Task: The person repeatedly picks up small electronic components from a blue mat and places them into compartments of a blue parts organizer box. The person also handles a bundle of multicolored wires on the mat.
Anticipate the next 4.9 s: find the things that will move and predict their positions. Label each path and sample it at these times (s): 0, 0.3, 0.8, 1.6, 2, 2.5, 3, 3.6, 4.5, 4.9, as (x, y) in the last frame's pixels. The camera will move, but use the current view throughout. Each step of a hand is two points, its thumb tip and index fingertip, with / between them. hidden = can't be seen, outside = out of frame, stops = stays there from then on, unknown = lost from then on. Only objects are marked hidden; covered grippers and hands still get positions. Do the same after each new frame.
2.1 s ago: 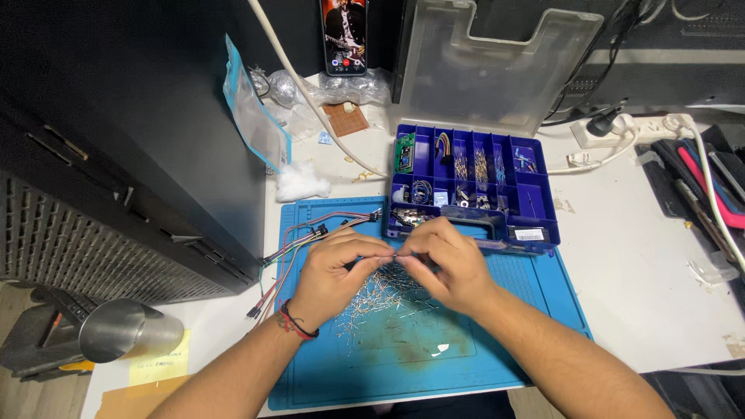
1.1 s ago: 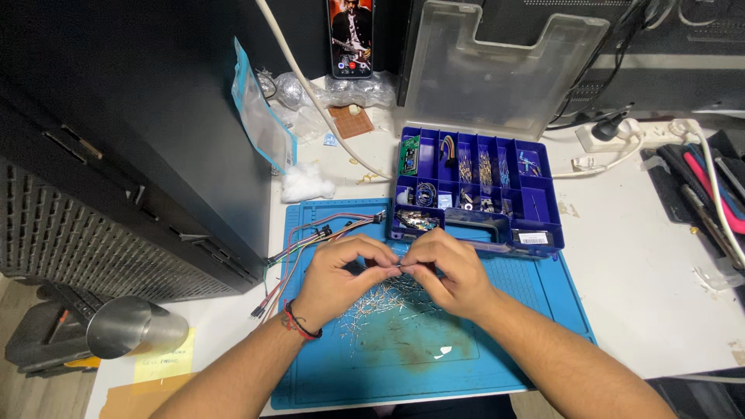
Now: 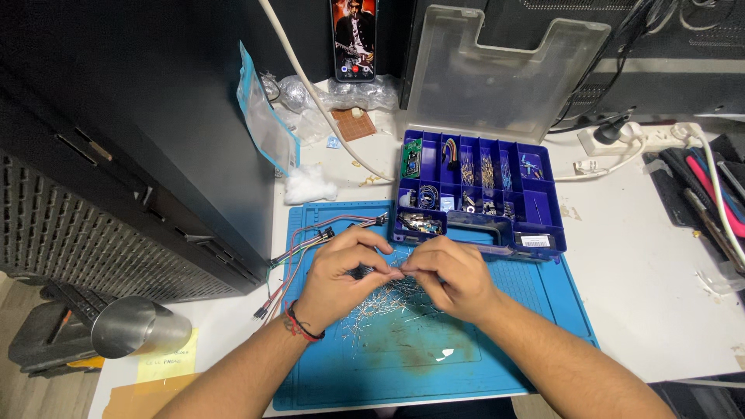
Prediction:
small resistor with wire leads: (403, 272) (405, 268) (402, 261) (403, 268) (406, 273) (402, 262) (403, 261) (424, 237) hidden hidden
left hand: (400, 269)/(390, 271) (397, 264)/(392, 266) (397, 261)/(398, 257) (397, 272)/(397, 267) (403, 275)/(398, 275) (395, 263)/(397, 261) (398, 262)/(401, 261) (393, 255)/(396, 238) (373, 249)/(384, 240) (385, 277)/(389, 257)
right hand: (409, 264)/(406, 269) (413, 262)/(411, 263) (408, 258)/(406, 255) (408, 261)/(406, 262) (417, 264)/(416, 268) (415, 259)/(415, 249) (407, 261)/(404, 261) (434, 232)/(433, 235) (506, 169)/(510, 144) (442, 224)/(433, 207)

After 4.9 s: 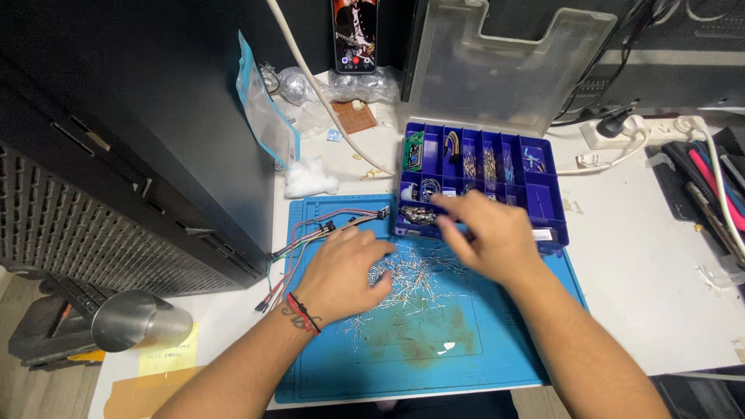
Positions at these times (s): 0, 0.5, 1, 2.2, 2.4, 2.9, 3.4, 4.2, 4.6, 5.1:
left hand: (386, 271)/(390, 252) (386, 263)/(380, 267) (395, 260)/(392, 259) (398, 257)/(403, 253) stops
right hand: (444, 218)/(435, 201) (412, 255)/(406, 244) (408, 259)/(409, 258) (410, 257)/(410, 256) (410, 256)/(412, 253) (410, 258)/(412, 258) stops

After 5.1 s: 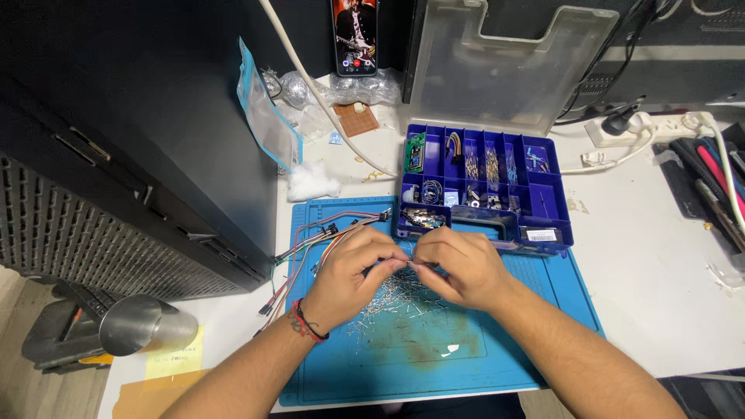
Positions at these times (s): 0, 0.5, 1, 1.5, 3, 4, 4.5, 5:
small resistor with wire leads: (410, 262) (407, 260) (408, 258) (408, 258) (397, 249) stops
left hand: (401, 258)/(406, 256) (398, 256)/(400, 254) (398, 256)/(399, 254) (400, 257)/(400, 255) (393, 251)/(395, 244) stops
right hand: (413, 262)/(415, 260) (414, 258)/(418, 262) (411, 259)/(416, 259) (413, 258)/(417, 258) (410, 258)/(417, 248) (413, 249)/(410, 248) stops

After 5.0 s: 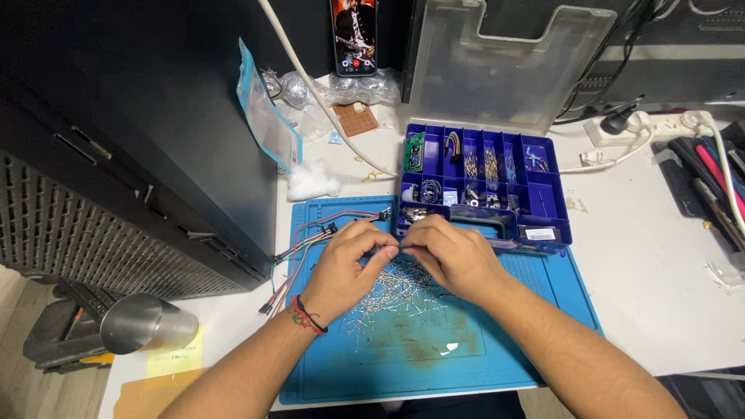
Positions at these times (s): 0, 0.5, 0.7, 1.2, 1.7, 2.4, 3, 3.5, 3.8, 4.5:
small resistor with wire leads: (399, 247) (402, 247) (403, 244) (413, 225) (507, 166) hidden hidden hidden hidden hidden
left hand: (393, 247)/(397, 244) (393, 247)/(399, 245) (392, 246)/(398, 244) (385, 240)/(386, 225) (383, 239)/(387, 230) (359, 243)/(383, 245) (365, 248)/(388, 252) (367, 249)/(390, 251) (368, 250)/(390, 253) (396, 251)/(400, 243)
right hand: (409, 244)/(408, 244) (410, 244)/(413, 246) (412, 241)/(416, 243) (429, 223)/(427, 225) (505, 169)/(515, 171) (399, 286)/(405, 275) (404, 288)/(408, 280) (406, 289)/(409, 283) (401, 288)/(403, 283) (414, 250)/(417, 250)

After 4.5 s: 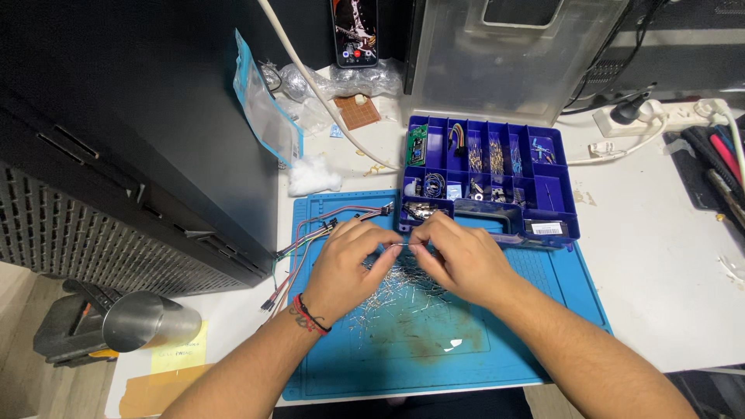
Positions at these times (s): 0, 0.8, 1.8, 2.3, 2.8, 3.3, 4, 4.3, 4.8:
left hand: (398, 246)/(402, 238) (400, 247)/(403, 246) (400, 246)/(402, 243) (399, 245)/(400, 243) (396, 244)/(397, 242) (396, 244)/(397, 229) (388, 242)/(399, 234) (368, 238)/(391, 235) (364, 240)/(389, 237)
right hand: (416, 246)/(420, 246) (414, 250)/(415, 249) (408, 251)/(409, 247) (409, 250)/(407, 248) (409, 243)/(411, 246) (420, 232)/(424, 232) (511, 152)/(525, 146) (434, 231)/(432, 222) (400, 275)/(403, 275)

